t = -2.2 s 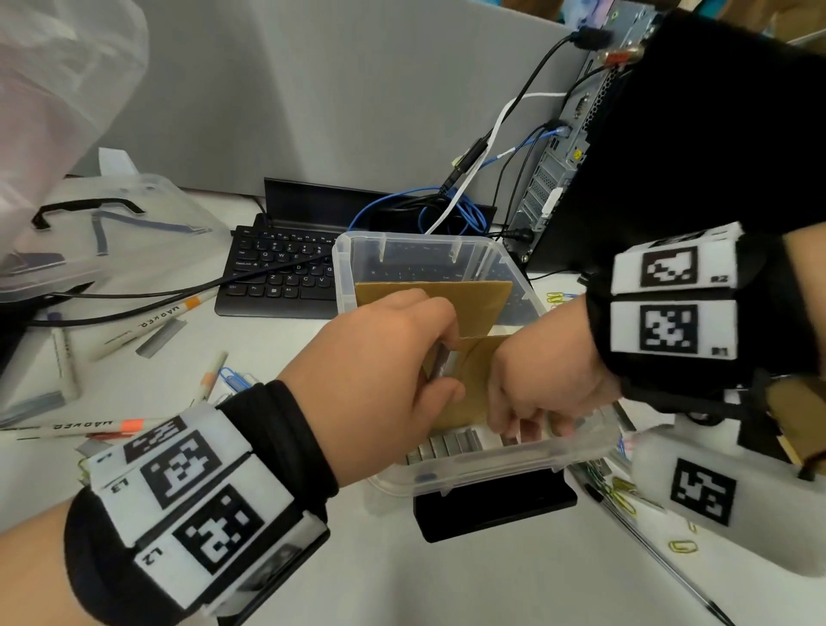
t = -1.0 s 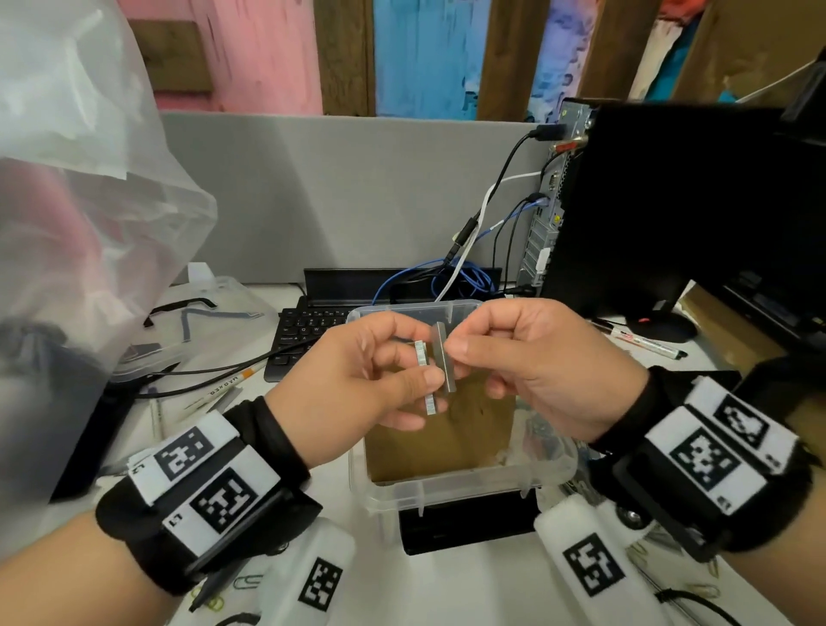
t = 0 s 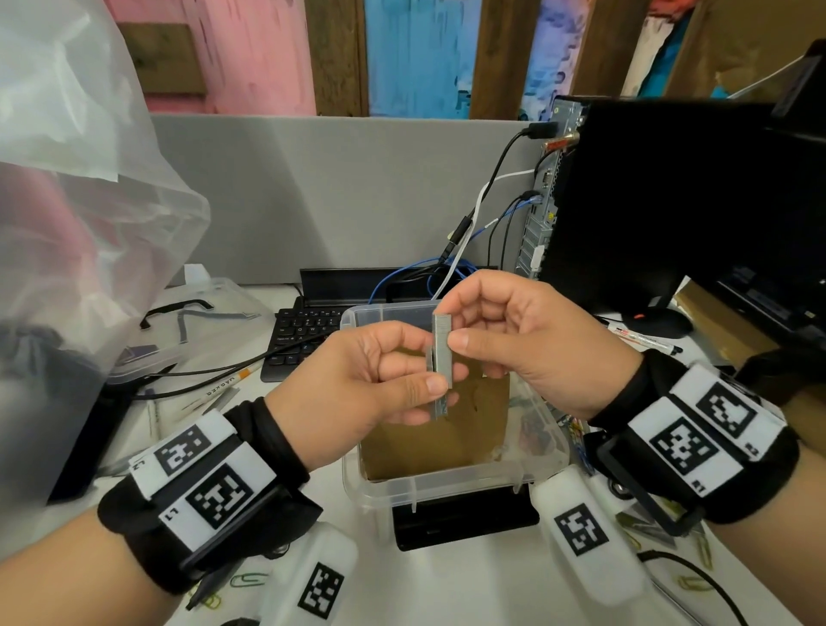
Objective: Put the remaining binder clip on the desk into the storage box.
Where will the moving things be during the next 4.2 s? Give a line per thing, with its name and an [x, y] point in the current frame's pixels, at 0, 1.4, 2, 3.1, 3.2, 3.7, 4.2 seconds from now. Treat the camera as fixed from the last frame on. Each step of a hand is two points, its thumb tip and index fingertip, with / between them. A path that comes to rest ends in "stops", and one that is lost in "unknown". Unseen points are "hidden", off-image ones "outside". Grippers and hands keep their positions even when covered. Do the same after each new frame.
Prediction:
silver staple strip: [436, 383] [424, 362] [419, 343] hidden hidden hidden hidden
silver staple strip: [443, 350] [424, 357] [419, 340] hidden hidden hidden hidden
brown cardboard divider with pen marks: [432, 434] [432, 434] [432, 434] [423, 416] stops
left hand: [445, 386]/[455, 357] [431, 358]/[414, 319] [439, 391]/[422, 315] [379, 433]/[386, 434] [378, 435]/[387, 434] [381, 430]/[389, 435] [379, 428]/[385, 436]
right hand: [445, 335]/[434, 317] [468, 355]/[414, 342] [462, 346]/[408, 334] [464, 463]/[462, 472] [470, 462]/[466, 473] [466, 464]/[469, 478] [469, 465]/[472, 470]

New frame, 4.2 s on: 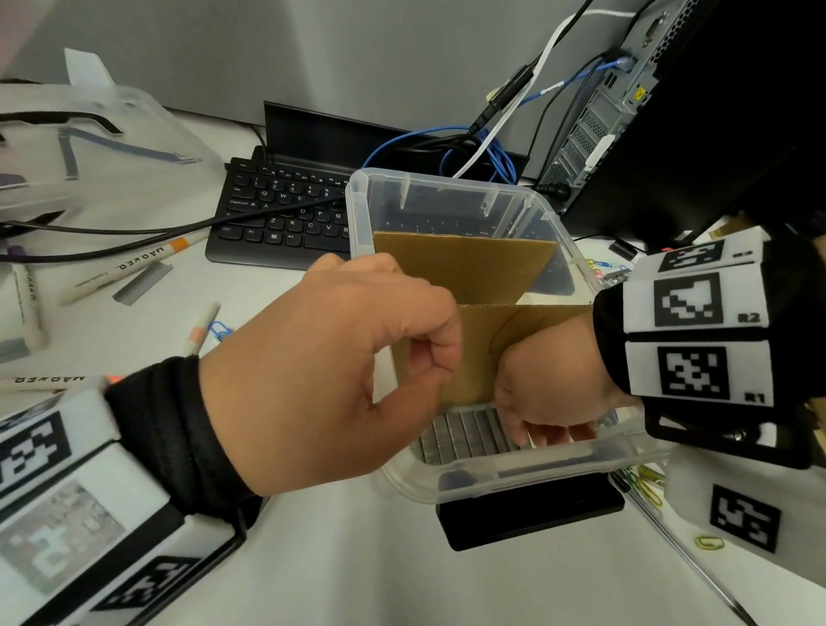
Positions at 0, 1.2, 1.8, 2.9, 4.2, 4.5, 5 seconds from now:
brown cardboard divider with pen marks: [480, 355] [482, 356] [480, 358] [467, 361] [472, 340] [528, 355] [528, 355]
left hand: [433, 372]/[448, 389] [446, 378]/[460, 365] [445, 328]/[426, 308] [431, 316]/[418, 331] [443, 296]/[416, 309] [620, 419]/[557, 396] [645, 458]/[539, 455]
right hand: [502, 409]/[523, 425] [514, 408]/[531, 423] [571, 342]/[550, 294] [561, 315]/[541, 316] [670, 271]/[656, 284] [653, 440]/[663, 437] [691, 373]/[675, 353]

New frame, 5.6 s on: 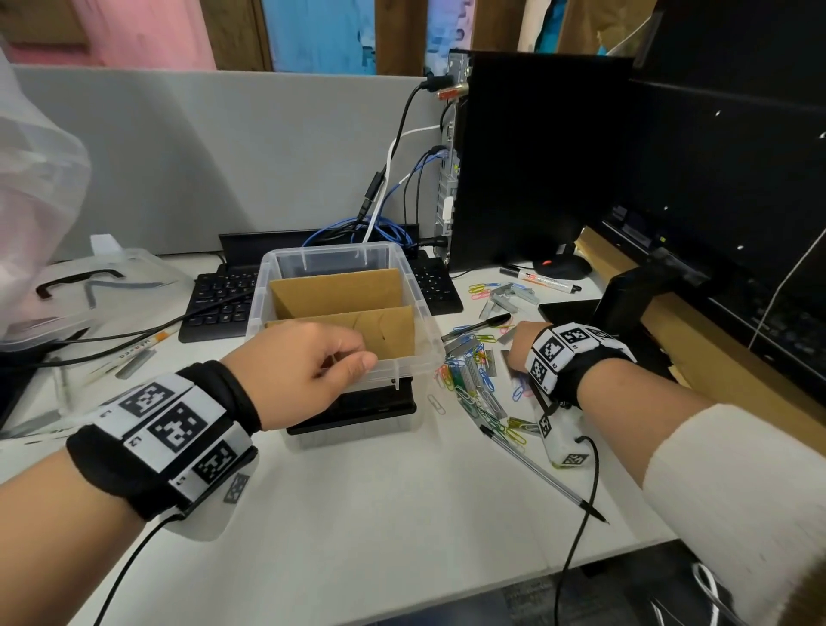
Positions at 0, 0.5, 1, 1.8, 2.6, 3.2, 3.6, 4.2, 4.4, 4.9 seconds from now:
silver staple strip: hidden hidden [507, 320] [335, 299] [339, 299] [333, 292] [328, 293] [322, 304] stops
silver staple strip: hidden hidden [510, 333] [377, 312] [373, 271] [339, 291] [333, 291] [325, 303] [330, 310] [326, 309]
left hand: [371, 354]/[331, 377] [371, 352]/[336, 375] [376, 349]/[357, 369] [338, 306]/[335, 297] [329, 313]/[332, 301] [305, 290]/[311, 280] [313, 303]/[316, 285] [310, 290]/[323, 287] [324, 313]/[329, 296] [329, 308]/[321, 293]
right hand: [513, 367]/[518, 357] [506, 366]/[519, 354] [501, 298]/[505, 307] [350, 278]/[338, 276] [392, 263]/[375, 253] [359, 299]/[336, 280] [350, 294]/[343, 271] [346, 303]/[330, 284] [345, 304]/[326, 280] [309, 343]/[314, 290]

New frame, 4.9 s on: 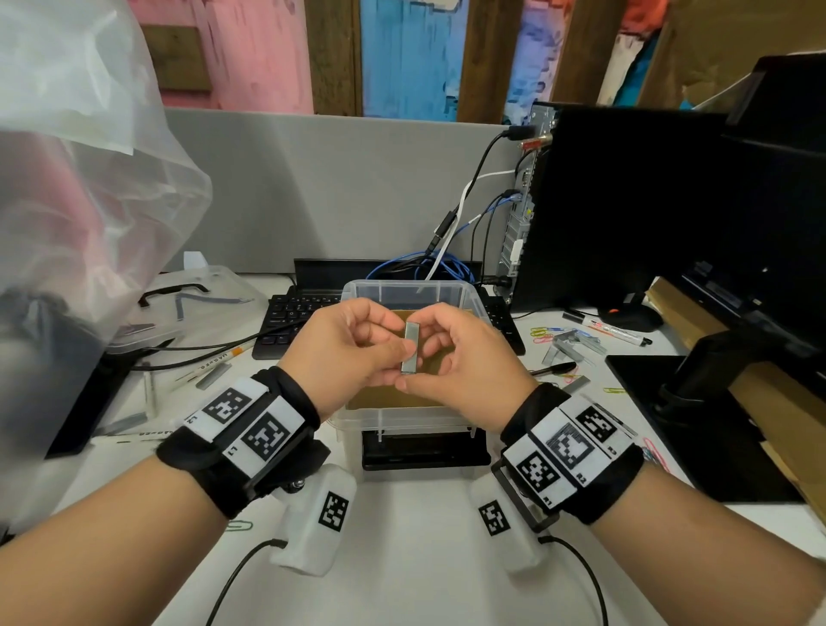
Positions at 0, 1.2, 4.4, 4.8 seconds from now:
silver staple strip: [410, 348] [391, 347] hidden hidden
silver staple strip: [410, 348] [391, 347] hidden hidden
brown cardboard divider with pen marks: [398, 396] [398, 396] [363, 358] [402, 368]
left hand: [413, 348]/[406, 331] [407, 347]/[389, 313] [351, 348]/[364, 353] [351, 349]/[361, 350]
right hand: [392, 380]/[400, 328] [408, 347]/[370, 331] [406, 406]/[398, 428] [523, 376]/[521, 375]

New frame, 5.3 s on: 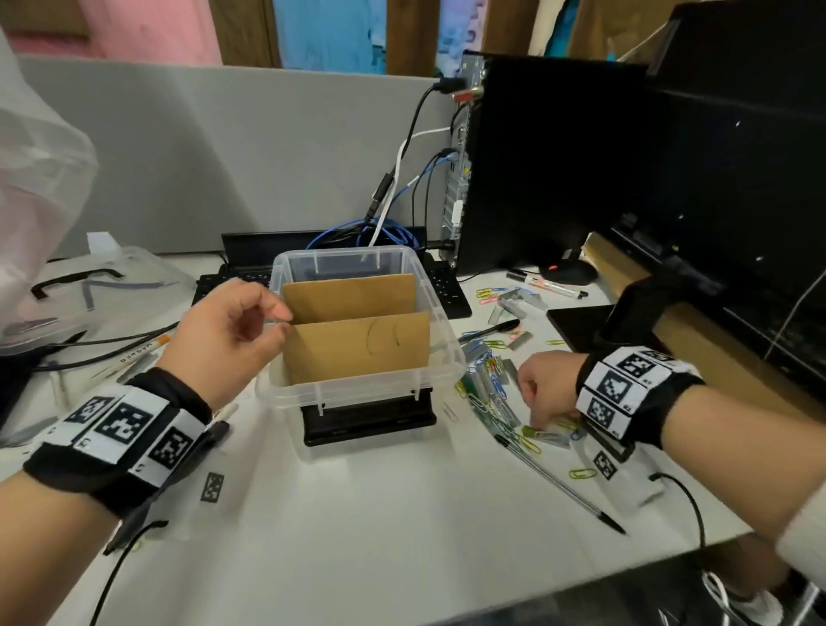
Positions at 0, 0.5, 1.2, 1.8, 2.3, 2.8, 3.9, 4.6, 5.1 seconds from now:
silver staple strip: hidden hidden hidden [518, 342] [420, 284] [357, 314] [357, 317] [345, 301] [362, 309]
silver staple strip: hidden hidden hidden hidden hidden hidden [408, 338] [406, 313] [384, 301]
left hand: [283, 326]/[290, 318] [283, 326]/[290, 317] [283, 327]/[291, 320] [280, 327]/[290, 319] [352, 324]/[345, 302] [380, 350]/[365, 284] [358, 348]/[368, 285] [360, 326]/[351, 309] [369, 334]/[370, 318]
right hand: [534, 424]/[534, 407] [530, 423]/[527, 410] [526, 342]/[527, 345] [515, 347]/[528, 355] [417, 286]/[412, 284] [352, 317]/[353, 311] [366, 304]/[363, 299] [390, 290]/[371, 281] [397, 284]/[394, 271]

